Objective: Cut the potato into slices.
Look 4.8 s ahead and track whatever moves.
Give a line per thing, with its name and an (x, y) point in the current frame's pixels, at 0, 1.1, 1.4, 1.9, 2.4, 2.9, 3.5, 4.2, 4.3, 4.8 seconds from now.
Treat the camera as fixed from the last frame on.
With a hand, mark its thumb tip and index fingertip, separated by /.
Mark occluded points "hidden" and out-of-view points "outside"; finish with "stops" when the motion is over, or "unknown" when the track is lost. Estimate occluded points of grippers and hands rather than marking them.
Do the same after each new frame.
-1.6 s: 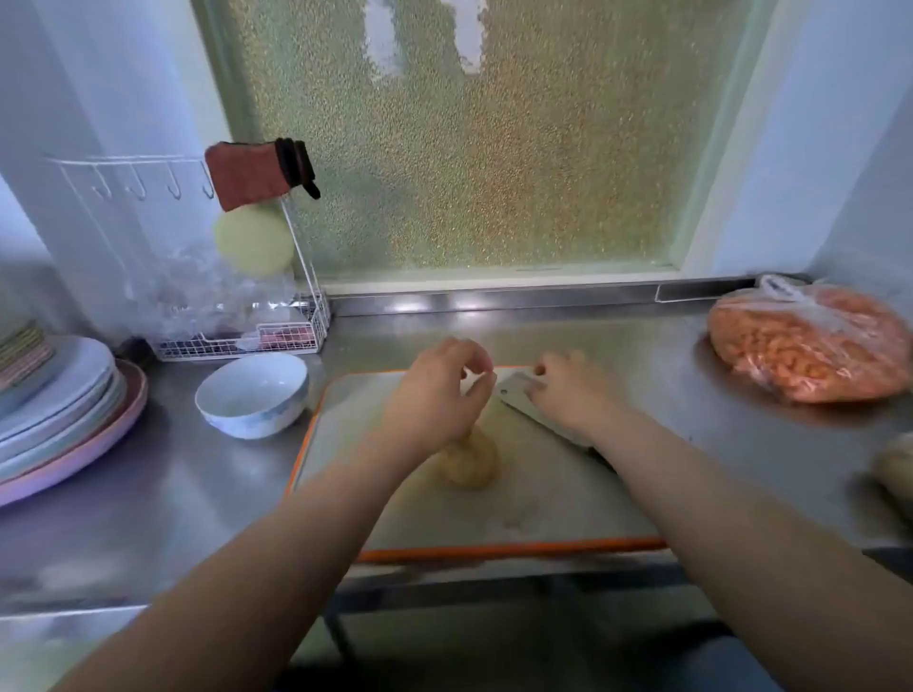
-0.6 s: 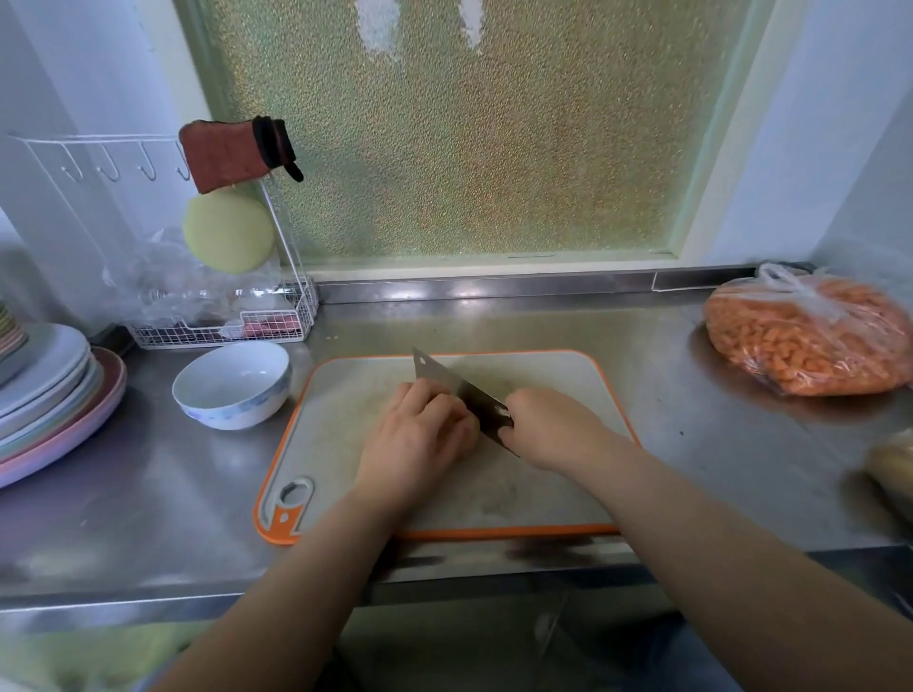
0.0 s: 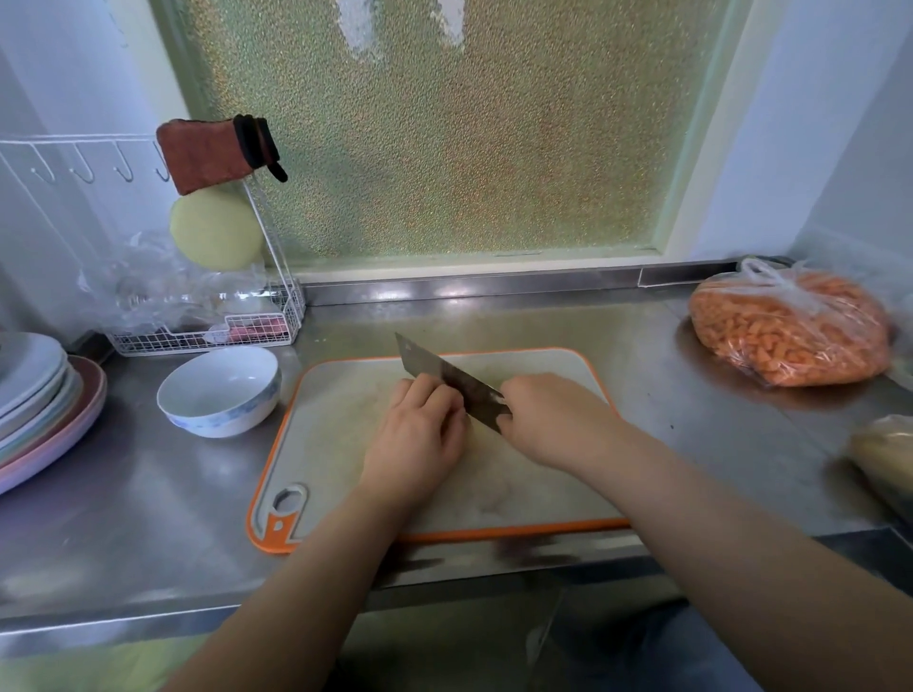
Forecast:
cleaver with black handle: (469, 392) (458, 401) (459, 392) (454, 382) (455, 406) (470, 420) (467, 408) (458, 387) (459, 386) (454, 401)
left hand: (457, 410)/(454, 414) (455, 414)/(448, 416) (454, 411)/(448, 413) (452, 414)/(450, 414) (451, 416)/(448, 415) (465, 394)/(446, 394) (454, 373)/(446, 378) (450, 412)/(445, 415) stops
right hand: (507, 403)/(513, 412) (492, 423)/(494, 429) (487, 410)/(496, 420) (492, 397)/(504, 412) (491, 426)/(491, 434) (487, 430)/(484, 437) (491, 424)/(493, 435) (499, 404)/(514, 421) (502, 403)/(515, 418) (496, 416)/(504, 441)

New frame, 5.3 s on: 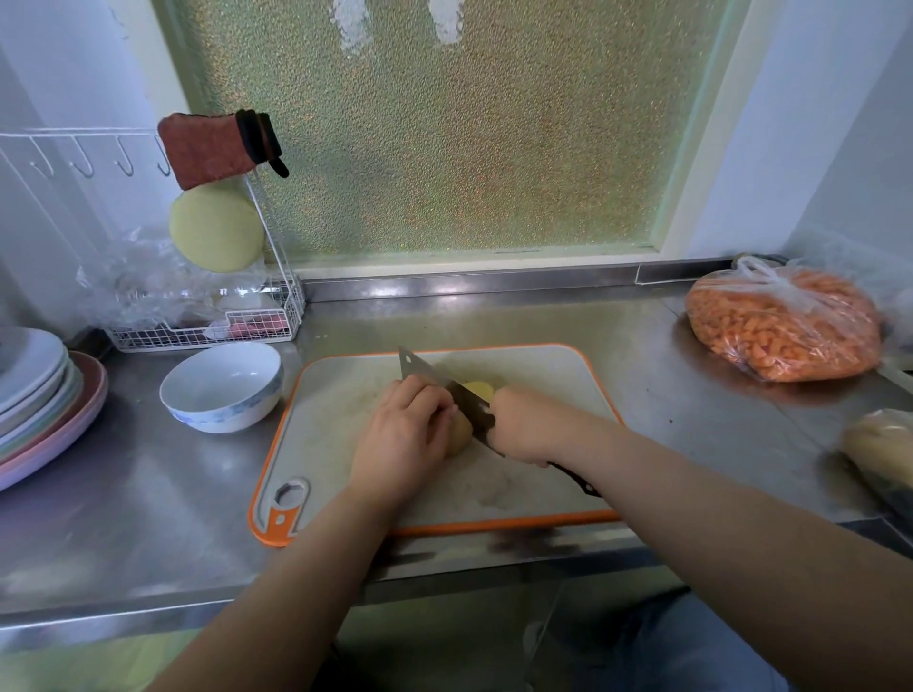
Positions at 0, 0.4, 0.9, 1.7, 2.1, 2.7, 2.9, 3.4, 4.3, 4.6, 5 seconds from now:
cleaver with black handle: (465, 404) (458, 382) (454, 383) (454, 403) (458, 406) (453, 406) (457, 411) (454, 401) (455, 386) (452, 386) (448, 389)
left hand: (448, 409)/(447, 408) (447, 408)/(446, 408) (446, 409)/(445, 408) (445, 401)/(438, 381) (460, 396)/(447, 376) (471, 426)/(448, 391) (470, 435)/(453, 405) (476, 423)/(458, 375) (444, 412)/(443, 412) stops
right hand: (494, 418)/(507, 436) (502, 397)/(513, 415) (501, 402)/(511, 422) (488, 432)/(485, 439) (493, 428)/(495, 450) (476, 429)/(480, 437) (478, 428)/(481, 428) (474, 424)/(470, 413) (491, 398)/(511, 418) (499, 397)/(510, 417) (491, 403)/(501, 423)

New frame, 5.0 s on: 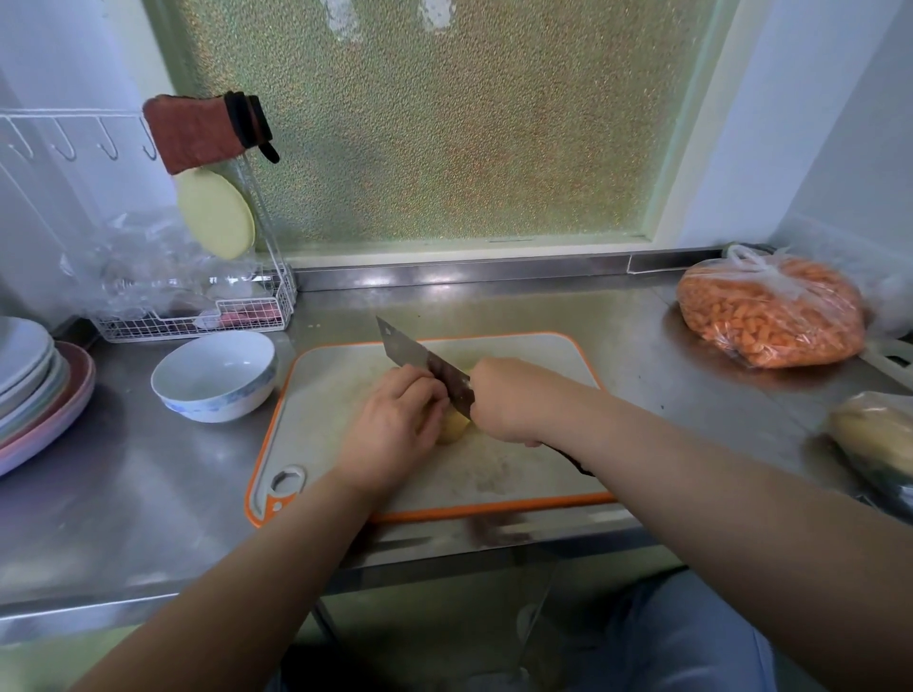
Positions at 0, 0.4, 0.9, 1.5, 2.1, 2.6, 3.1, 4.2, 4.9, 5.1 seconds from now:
cleaver with black handle: (445, 375) (447, 389) (461, 400) (461, 383) (448, 384) (456, 396) (451, 401) (452, 383) (441, 385) (448, 391)
right hand: (488, 389)/(498, 408) (499, 411)/(491, 424) (504, 426)/(504, 444) (506, 405)/(517, 421) (494, 402)/(499, 418) (503, 412)/(506, 428) (502, 430)/(496, 434) (490, 410)/(498, 418) stops

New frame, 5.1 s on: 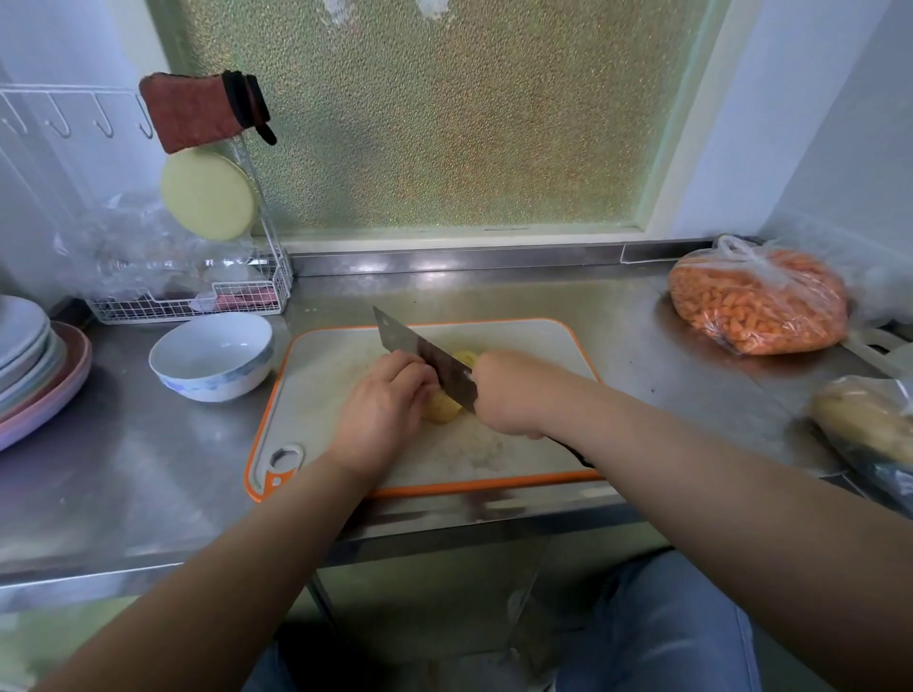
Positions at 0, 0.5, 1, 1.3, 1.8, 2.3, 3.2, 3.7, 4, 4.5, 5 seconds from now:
cleaver with black handle: (445, 370) (458, 387) (454, 383) (447, 367) (445, 366) (441, 371) (454, 378) (448, 367) (444, 366) (434, 370) (433, 385)
right hand: (491, 386)/(494, 401) (499, 405)/(499, 417) (489, 416)/(496, 431) (490, 388)/(496, 404) (490, 384)/(493, 397) (488, 388)/(487, 402) (493, 403)/(498, 420) (488, 384)/(496, 397) (495, 393)/(494, 408) (475, 387)/(482, 408) (483, 411)/(481, 422)

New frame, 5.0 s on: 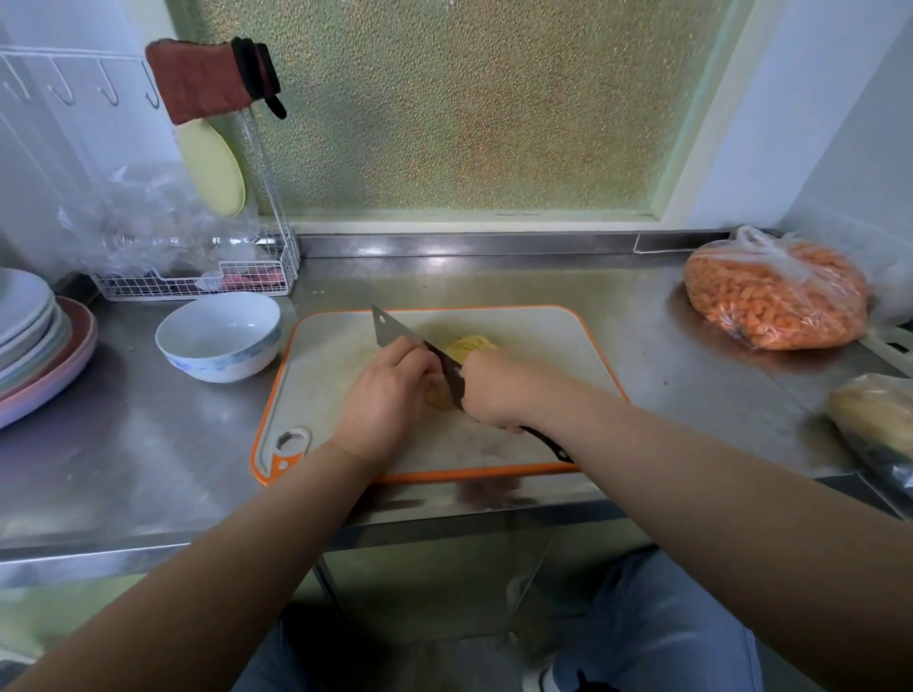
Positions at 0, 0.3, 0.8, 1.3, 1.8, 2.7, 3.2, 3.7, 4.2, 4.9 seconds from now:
cleaver with black handle: (445, 371) (451, 377) (461, 376) (457, 370) (457, 340) (448, 348) (443, 348) (437, 353) (438, 373) (448, 348)
right hand: (495, 399)/(494, 410) (490, 402)/(489, 423) (499, 398)/(506, 415) (497, 403)/(503, 415) (500, 366)/(507, 380) (496, 372)/(499, 385) (491, 375)/(498, 391) (486, 374)/(491, 392) (477, 397)/(484, 414) (488, 378)/(493, 395)

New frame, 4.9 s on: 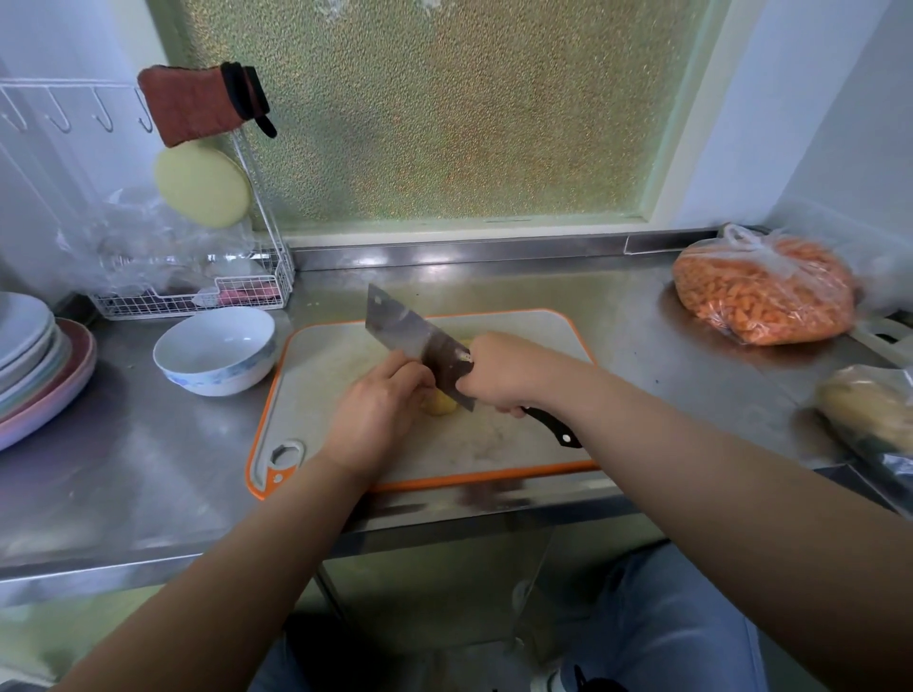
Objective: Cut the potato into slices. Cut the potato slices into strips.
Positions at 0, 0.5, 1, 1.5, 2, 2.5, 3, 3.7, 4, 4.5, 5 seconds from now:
cleaver with black handle: (439, 355) (458, 329) (466, 364) (475, 372) (477, 320) (510, 296) (496, 308) (439, 376) (453, 364) (448, 366) (429, 371)
peeled potato: (437, 399) (439, 393) (439, 393) (439, 393) (439, 393) (439, 393) (434, 388) (364, 396) (388, 401) (399, 394) (399, 394)
thin potato slice: hidden hidden (464, 359) (471, 356) (484, 344) (439, 364) hidden hidden hidden hidden hidden
left hand: (431, 389)/(428, 390) (402, 342)/(394, 318) (458, 370)/(456, 343) (443, 371)/(454, 363) (454, 350)/(465, 342) (427, 352)/(438, 354) (430, 404)/(440, 370) (370, 372)/(344, 380) (398, 396)/(363, 362) (409, 420)/(392, 374) (412, 414)/(398, 385)
right hand: (480, 383)/(486, 400) (473, 362)/(501, 348) (475, 393)/(499, 365) (481, 392)/(501, 360) (501, 350)/(523, 324) (531, 331)/(551, 315) (521, 341)/(539, 330) (461, 374)/(468, 399) (471, 370)/(480, 395) (483, 387)/(486, 392) (470, 386)/(474, 392)

